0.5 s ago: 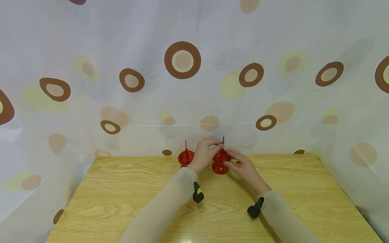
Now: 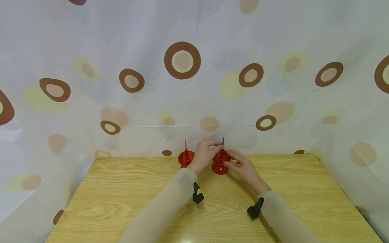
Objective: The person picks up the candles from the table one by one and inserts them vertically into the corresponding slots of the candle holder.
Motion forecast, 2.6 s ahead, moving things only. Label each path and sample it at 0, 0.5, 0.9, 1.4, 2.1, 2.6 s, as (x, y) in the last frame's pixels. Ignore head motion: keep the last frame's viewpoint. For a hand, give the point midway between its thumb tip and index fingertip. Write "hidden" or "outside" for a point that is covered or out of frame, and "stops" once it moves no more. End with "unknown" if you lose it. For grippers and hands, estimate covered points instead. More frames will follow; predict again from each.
left hand: (227, 144) (227, 144) (227, 145) (227, 145) (224, 146) (222, 153)

